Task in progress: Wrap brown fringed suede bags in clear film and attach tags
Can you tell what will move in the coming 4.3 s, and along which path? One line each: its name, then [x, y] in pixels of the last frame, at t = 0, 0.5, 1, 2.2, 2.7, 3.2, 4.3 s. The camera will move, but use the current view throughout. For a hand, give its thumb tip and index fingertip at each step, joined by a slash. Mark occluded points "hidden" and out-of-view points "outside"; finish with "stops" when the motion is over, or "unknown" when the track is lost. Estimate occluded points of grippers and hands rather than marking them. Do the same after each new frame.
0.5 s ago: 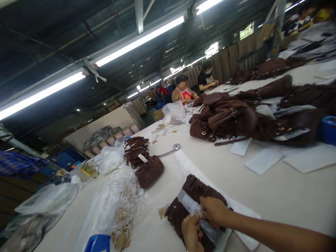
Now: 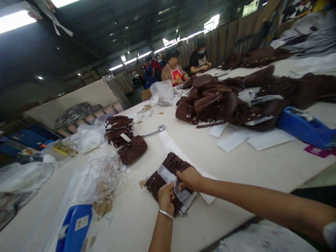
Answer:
brown fringed suede bag with clear film band: [171, 182] [173, 182] [172, 181] [167, 173] [169, 179] [172, 185] [157, 190]
left hand: [175, 181]/[172, 187] [174, 179]/[172, 186] [167, 192]/[161, 188] unknown
right hand: [180, 190]/[181, 178] [190, 175]/[190, 173] [186, 171]/[184, 162] [175, 171]/[175, 174] unknown

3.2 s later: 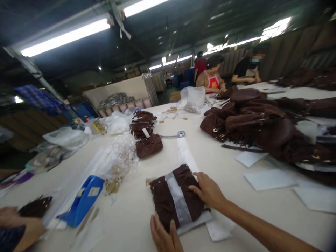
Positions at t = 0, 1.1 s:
brown fringed suede bag with clear film band: [177, 198] [160, 196]
left hand: [171, 223]/[158, 214] [142, 207]/[140, 202]
right hand: [191, 187]/[192, 177] [176, 186]/[176, 179]

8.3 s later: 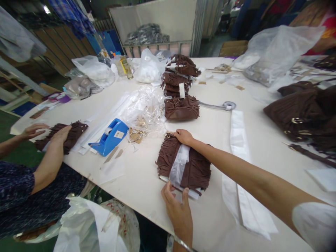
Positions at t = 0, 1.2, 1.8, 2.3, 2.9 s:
left hand: [183, 188]/[170, 182] [168, 170]/[170, 170] unknown
right hand: [173, 132]/[176, 136] [175, 130]/[177, 136] [177, 130]/[178, 135] [185, 138]/[184, 140] [188, 136]/[185, 139]

